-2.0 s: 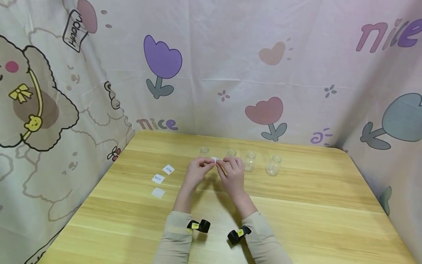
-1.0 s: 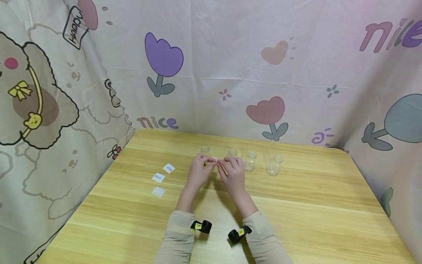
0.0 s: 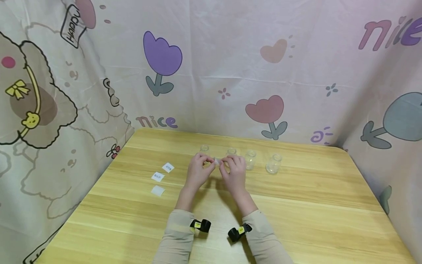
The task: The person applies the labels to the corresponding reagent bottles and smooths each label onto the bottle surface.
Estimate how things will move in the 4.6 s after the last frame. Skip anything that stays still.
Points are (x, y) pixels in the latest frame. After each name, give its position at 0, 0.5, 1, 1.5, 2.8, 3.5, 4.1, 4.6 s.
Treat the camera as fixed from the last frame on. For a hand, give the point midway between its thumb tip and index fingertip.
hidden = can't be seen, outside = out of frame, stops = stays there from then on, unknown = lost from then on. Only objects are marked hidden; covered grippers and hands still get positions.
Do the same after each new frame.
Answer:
white printed label: (218, 161) (221, 160) (223, 158) (223, 158) (236, 158) stops
white label backing paper: hidden (215, 159) (210, 159) (201, 159) (164, 186) stops
left hand: (210, 165) (207, 163) (202, 162) (191, 162) (151, 187) (155, 184) (188, 163) (207, 154)
right hand: (218, 163) (223, 161) (225, 160) (225, 159) (240, 160) stops

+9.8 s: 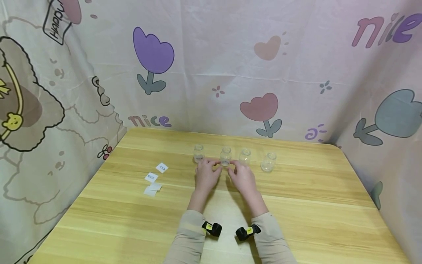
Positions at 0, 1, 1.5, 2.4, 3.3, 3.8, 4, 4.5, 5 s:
small clear glass bottle: (226, 156) (226, 156) (226, 156) (226, 156) (225, 156) (222, 159) (222, 160) (222, 164) (221, 165)
right hand: (225, 166) (225, 167) (226, 166) (227, 163) (223, 156) (220, 158) (220, 160) (220, 164) (221, 166)

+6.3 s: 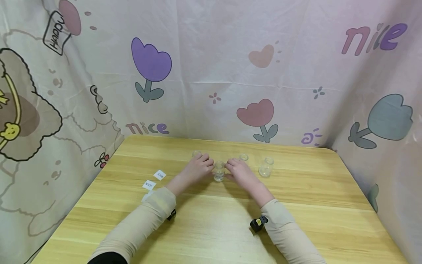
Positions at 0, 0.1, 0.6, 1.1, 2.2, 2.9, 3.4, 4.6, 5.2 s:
left hand: (209, 170) (208, 170) (210, 172) (210, 169) (206, 163) (180, 162) (157, 167) (145, 183) (142, 184)
right hand: (220, 173) (220, 173) (219, 174) (218, 170) (217, 163) (211, 172) (191, 176) (150, 184) (145, 189)

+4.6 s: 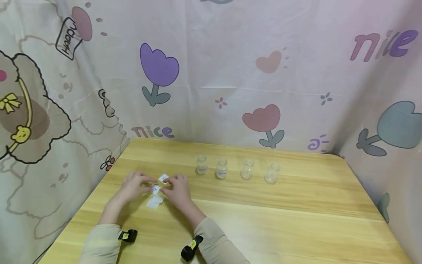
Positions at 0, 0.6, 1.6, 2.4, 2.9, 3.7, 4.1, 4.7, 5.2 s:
white printed label: (156, 189) (153, 188) (153, 188) (154, 188) (160, 184) (191, 176) (212, 172) (229, 177) (231, 177)
left hand: (150, 187) (147, 187) (146, 188) (146, 189) (152, 185) (181, 178) (202, 172) (223, 173) (227, 177)
right hand: (156, 187) (150, 192) (150, 193) (152, 190) (158, 185) (188, 176) (209, 174) (228, 178) (230, 175)

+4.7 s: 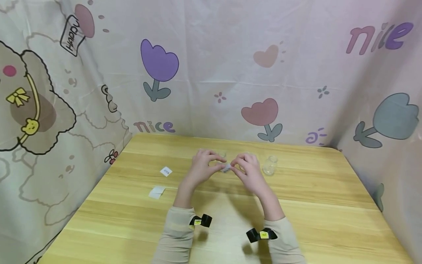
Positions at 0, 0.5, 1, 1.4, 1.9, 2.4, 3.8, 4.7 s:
white printed label: (227, 167) (229, 167) (231, 161) (231, 159) (231, 160) (231, 160) (234, 157) (240, 155)
left hand: (222, 165) (225, 168) (227, 159) (228, 160) (226, 162) (226, 161) (221, 160) (213, 158)
right hand: (227, 169) (228, 167) (229, 161) (229, 161) (228, 162) (228, 162) (236, 162) (243, 160)

